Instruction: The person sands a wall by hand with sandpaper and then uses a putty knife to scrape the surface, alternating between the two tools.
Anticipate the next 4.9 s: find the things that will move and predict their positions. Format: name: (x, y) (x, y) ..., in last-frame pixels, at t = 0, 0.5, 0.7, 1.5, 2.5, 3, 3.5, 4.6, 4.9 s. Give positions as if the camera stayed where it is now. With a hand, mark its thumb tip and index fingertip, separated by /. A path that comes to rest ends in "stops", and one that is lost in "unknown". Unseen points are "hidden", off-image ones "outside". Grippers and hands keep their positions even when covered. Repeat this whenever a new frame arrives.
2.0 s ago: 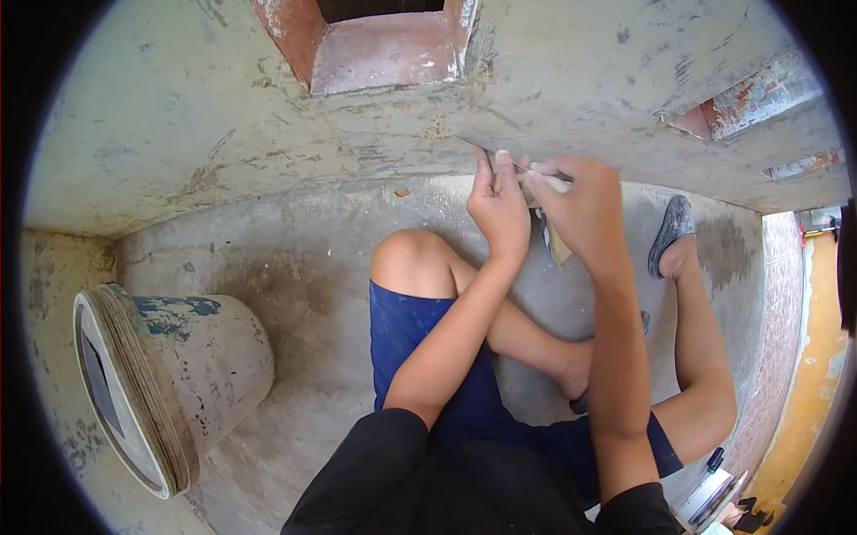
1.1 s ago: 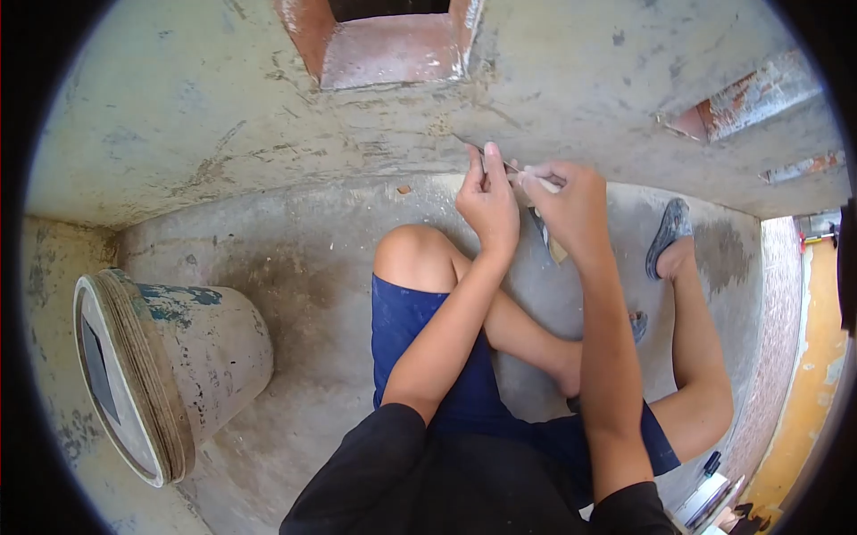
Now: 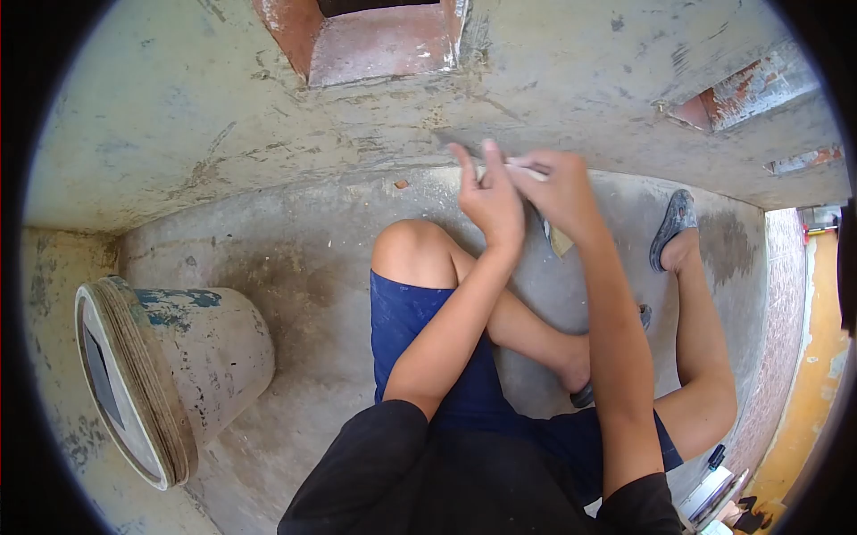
metal putty knife: (498, 160) (495, 154) (500, 155) (494, 166) (491, 163) (493, 163) (488, 162) (475, 160) (474, 162)
left hand: (489, 144)/(461, 143) (497, 143)/(457, 141) (496, 144)/(454, 139) (495, 156)/(455, 138) (494, 152)/(455, 132) (496, 149)/(454, 131) (483, 151)/(446, 135) (467, 139)/(428, 129) (474, 149)/(436, 136)
right hand: (519, 172)/(522, 166) (529, 170)/(531, 162) (525, 169)/(527, 161) (525, 187)/(523, 181) (520, 183)/(518, 177) (519, 185)/(519, 180) (514, 180)/(513, 173) (504, 171)/(503, 166) (502, 180)/(500, 174)

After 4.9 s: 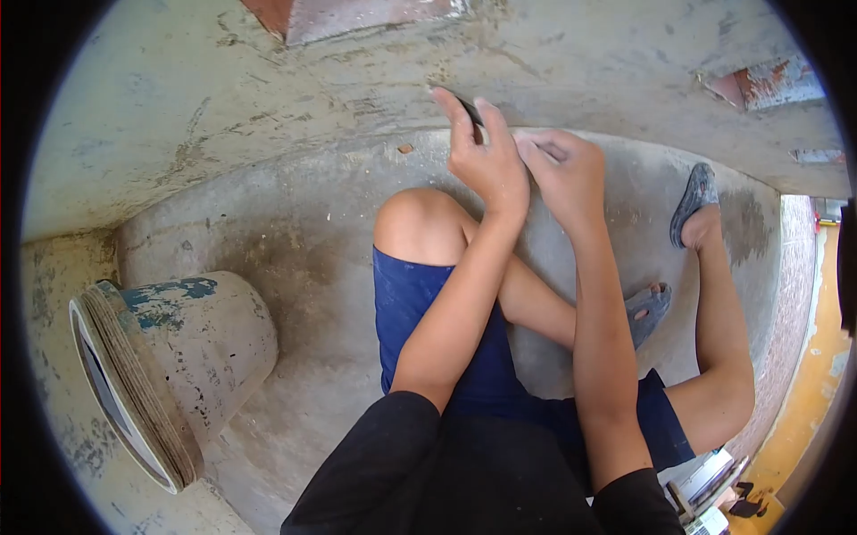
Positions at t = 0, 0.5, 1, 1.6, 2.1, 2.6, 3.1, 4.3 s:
left hand: (488, 109)/(443, 95) (479, 107)/(438, 92) (475, 109)/(431, 96) (491, 105)/(444, 87) (477, 104)/(432, 91) (480, 108)/(434, 95) (459, 99)/(437, 100) (453, 92)/(459, 96)
right hand: (522, 145)/(518, 138) (519, 148)/(517, 143) (516, 148)/(513, 142) (526, 142)/(522, 136) (518, 142)/(518, 136) (521, 145)/(517, 141) (522, 164)/(516, 168) (462, 144)/(463, 155)

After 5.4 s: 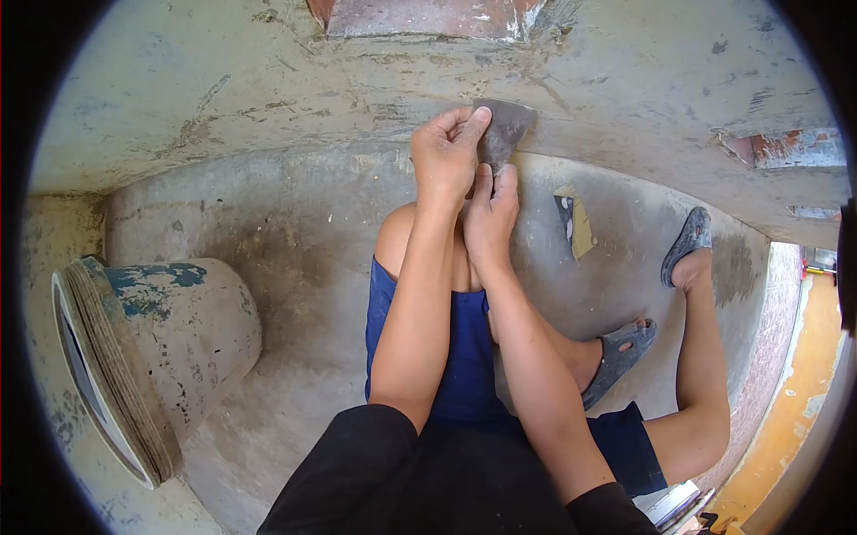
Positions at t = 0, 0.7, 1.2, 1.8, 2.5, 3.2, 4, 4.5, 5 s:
metal putty knife: (498, 147) (498, 146) (504, 143) (498, 140) (512, 122) (500, 136) (496, 142) stops
left hand: (483, 113)/(486, 116) (482, 111)/(483, 118) (485, 112)/(482, 116) (479, 102)/(481, 106) (496, 97)/(492, 104) (481, 101)/(482, 113) (475, 110)/(480, 125) stops
right hand: (485, 167)/(485, 180) (485, 164)/(486, 177) (490, 160)/(490, 170) (484, 156)/(482, 169) (484, 151)/(487, 155) (482, 156)/(482, 168) (488, 161)/(488, 173) stops

